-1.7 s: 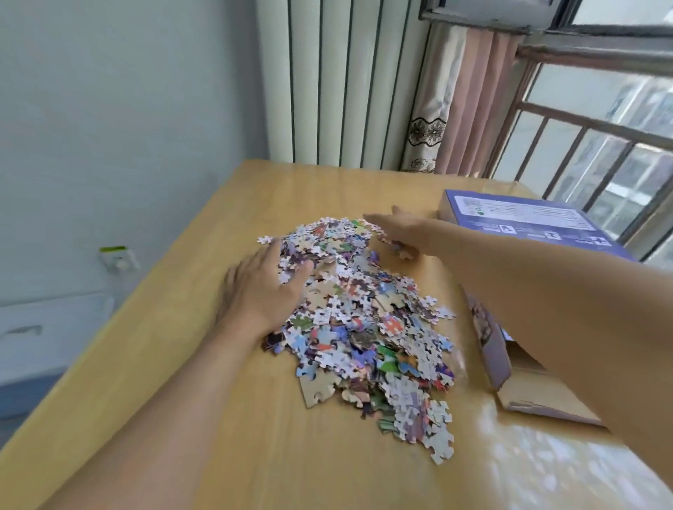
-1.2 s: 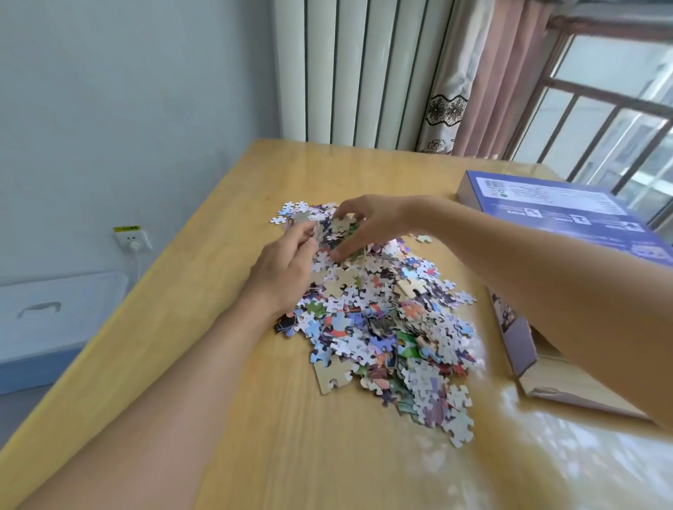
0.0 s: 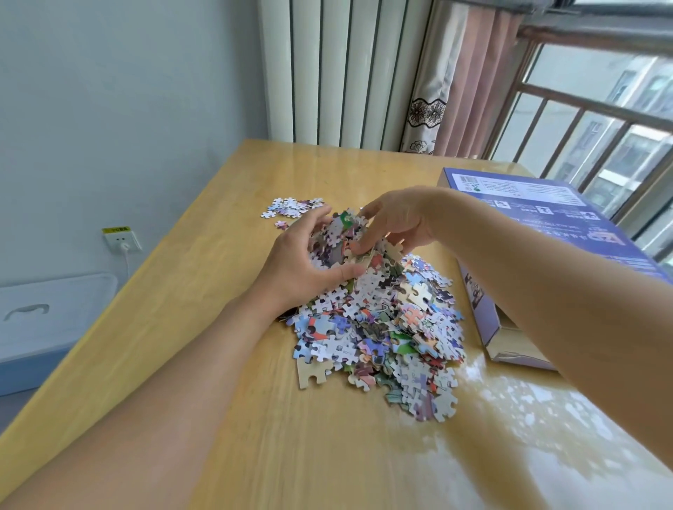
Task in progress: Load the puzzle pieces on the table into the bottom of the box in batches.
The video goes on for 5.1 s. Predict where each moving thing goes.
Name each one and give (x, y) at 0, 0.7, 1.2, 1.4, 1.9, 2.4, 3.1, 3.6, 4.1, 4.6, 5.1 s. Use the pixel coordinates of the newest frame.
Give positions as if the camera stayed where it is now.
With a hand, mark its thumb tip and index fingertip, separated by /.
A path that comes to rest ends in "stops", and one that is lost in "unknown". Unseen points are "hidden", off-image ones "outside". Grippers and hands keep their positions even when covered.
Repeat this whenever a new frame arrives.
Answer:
handful of puzzle pieces: (345, 238) (400, 274) (446, 277) (502, 297) (626, 363) (563, 343) (565, 337) (590, 327) (596, 319) (586, 316) (572, 312)
left hand: (365, 267)/(333, 208) (359, 267)/(361, 253) (395, 256)/(394, 241) (450, 278)/(451, 256) (561, 338)/(558, 321) (569, 377)/(562, 311) (564, 382)/(559, 310) (564, 378)/(564, 292) (552, 371)/(559, 293) stops
right hand: (355, 252)/(355, 221) (375, 284)/(376, 251) (434, 267)/(432, 259) (489, 283)/(485, 280) (610, 344)/(616, 343) (600, 337)/(589, 322) (578, 355)/(555, 319) (597, 384)/(588, 323) (532, 382)/(511, 333) (624, 347)/(631, 355) (604, 345)/(606, 348)

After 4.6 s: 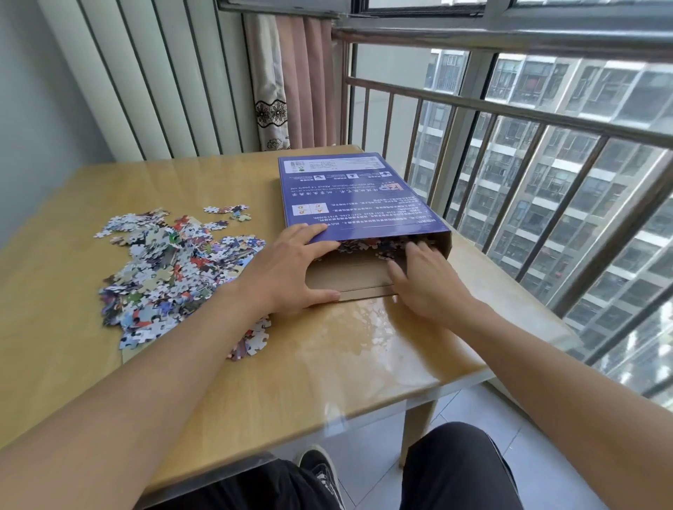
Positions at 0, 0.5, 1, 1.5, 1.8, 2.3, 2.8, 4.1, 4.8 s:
handful of puzzle pieces: (370, 247) (358, 247) (352, 248) hidden hidden hidden hidden hidden hidden
handful of puzzle pieces: hidden hidden hidden hidden hidden (200, 276) (213, 255) (302, 244) (353, 257)
left hand: (342, 292)/(339, 236) (342, 292)/(338, 235) (333, 285)/(335, 240) (187, 281)/(159, 244) (187, 335)/(170, 267) (186, 295)/(184, 260) (205, 243)/(213, 233) (255, 226)/(257, 226) (332, 288)/(325, 246)
right hand: (393, 261)/(404, 266) (380, 264)/(386, 266) (368, 261)/(375, 257) (214, 276)/(234, 235) (230, 354)/(233, 264) (205, 311)/(218, 250) (218, 273)/(228, 258) (297, 245)/(293, 235) (370, 263)/(373, 248)

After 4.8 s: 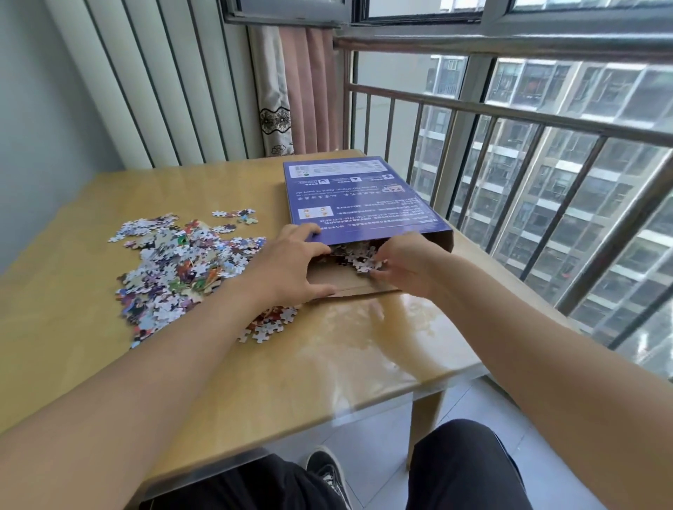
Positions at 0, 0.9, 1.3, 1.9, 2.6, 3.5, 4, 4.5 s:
handful of puzzle pieces: hidden hidden hidden hidden hidden hidden (180, 244) (194, 255)
left hand: (338, 287)/(330, 246) (338, 287)/(330, 243) (337, 286)/(329, 236) (342, 285)/(332, 235) (222, 241)/(217, 225) (108, 240)/(108, 227) (182, 253)/(166, 225) (191, 266)/(166, 230)
right hand: (374, 262)/(377, 248) (358, 278)/(359, 254) (367, 264)/(374, 250) (375, 290)/(398, 276) (245, 227)/(236, 214) (114, 240)/(120, 234) (180, 253)/(201, 216) (192, 294)/(221, 252)

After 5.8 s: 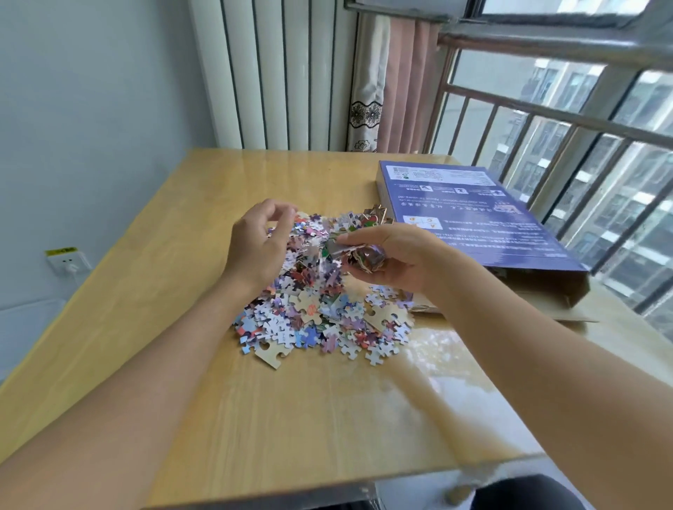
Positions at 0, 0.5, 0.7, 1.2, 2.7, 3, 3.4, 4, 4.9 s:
handful of puzzle pieces: (357, 244) (464, 274) (509, 292) (497, 293) (472, 287) (480, 287) (482, 288) (577, 301) (577, 301)
left hand: (290, 208)/(298, 212) (387, 237)/(390, 231) (435, 273)/(432, 263) (450, 290)/(453, 260) (452, 296)/(454, 264) (454, 304)/(455, 261) (445, 299)/(454, 260) (441, 304)/(447, 257) (425, 303)/(438, 259)
right hand: (336, 246)/(336, 249) (441, 276)/(441, 279) (485, 293)/(476, 291) (492, 288)/(506, 281) (502, 296)/(503, 299) (518, 311)/(542, 327) (503, 290)/(497, 288) (507, 321)/(528, 334) (483, 305)/(470, 274)

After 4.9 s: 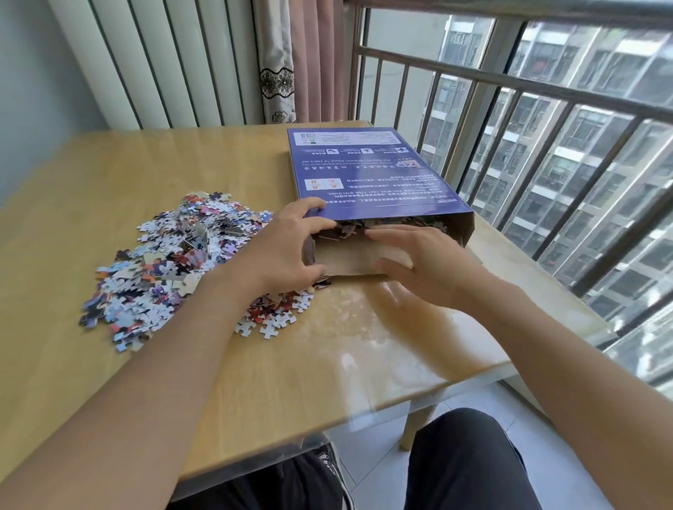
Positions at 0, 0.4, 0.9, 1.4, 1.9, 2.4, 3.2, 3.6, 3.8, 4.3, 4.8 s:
handful of puzzle pieces: hidden hidden hidden hidden hidden hidden hidden hidden hidden (177, 252) (198, 255)
single pale puzzle piece: hidden (406, 293) (404, 295) (403, 299) (396, 263) hidden hidden hidden hidden hidden hidden
left hand: (325, 268)/(334, 223) (342, 268)/(333, 272) (349, 267)/(342, 264) (374, 292)/(367, 284) (367, 277)/(359, 268) (352, 275)/(346, 276) (333, 261)/(341, 256) (186, 257)/(132, 239) (162, 260)/(138, 264) (175, 284)/(165, 239) (187, 250)/(165, 215)
right hand: (376, 261)/(365, 233) (396, 287)/(407, 284) (405, 300)/(404, 289) (412, 302)/(406, 293) (397, 274)/(404, 263) (404, 256)/(406, 254) (372, 248)/(374, 251) (246, 317)/(301, 299) (198, 307)/(250, 288) (160, 291)/(205, 246) (151, 267)/(195, 250)

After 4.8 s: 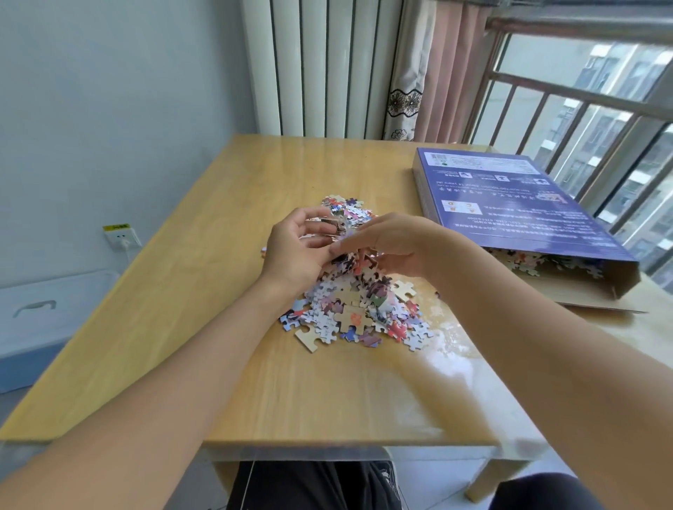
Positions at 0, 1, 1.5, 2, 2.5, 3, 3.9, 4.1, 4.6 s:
handful of puzzle pieces: (352, 252) (338, 258) (371, 254) (429, 244) (541, 276) (518, 270) (533, 262) (543, 265) (550, 266)
left hand: (344, 246)/(332, 214) (338, 270)/(333, 238) (350, 261)/(350, 210) (378, 224)/(386, 203) (476, 273)/(476, 270) (487, 293)/(479, 246) (489, 272)/(468, 271) (497, 287)/(478, 285) (500, 282)/(476, 263)
right hand: (324, 257)/(344, 247) (326, 262)/(349, 263) (341, 256)/(350, 257) (414, 243)/(414, 241) (526, 275)/(534, 270) (545, 262)/(537, 254) (507, 284)/(501, 282) (543, 281)/(551, 302) (516, 289)/(506, 290)

